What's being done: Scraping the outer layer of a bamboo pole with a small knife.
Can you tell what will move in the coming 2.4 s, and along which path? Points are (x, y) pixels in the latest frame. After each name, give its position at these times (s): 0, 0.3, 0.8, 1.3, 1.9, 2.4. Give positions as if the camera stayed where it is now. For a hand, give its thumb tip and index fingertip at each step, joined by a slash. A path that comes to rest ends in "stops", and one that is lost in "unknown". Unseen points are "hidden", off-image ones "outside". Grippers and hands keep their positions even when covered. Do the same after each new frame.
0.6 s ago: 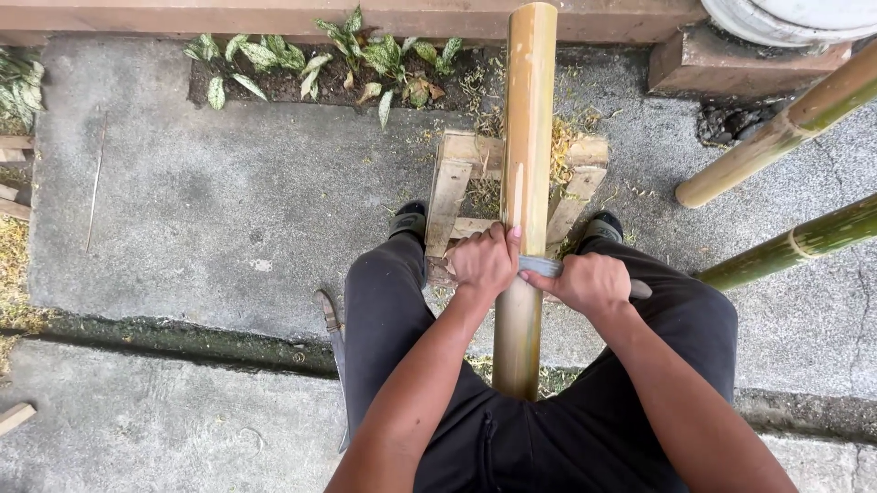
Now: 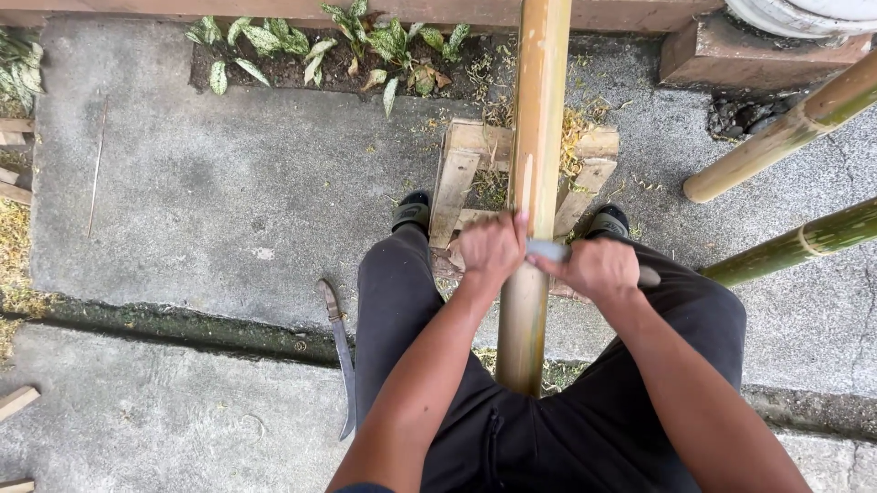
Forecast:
small knife with gray blade: (556, 253) (554, 251) (556, 281) (554, 263) (555, 264) (551, 273)
left hand: (522, 211)/(506, 234) (522, 210)/(503, 238) (528, 235)/(506, 250) (525, 223)/(507, 236) (524, 219)/(506, 236) (524, 227)/(502, 249)
right hand: (531, 264)/(579, 269) (528, 262)/(579, 266) (531, 287)/(576, 292) (529, 273)/(574, 278) (528, 271)/(575, 277) (525, 279)/(570, 287)

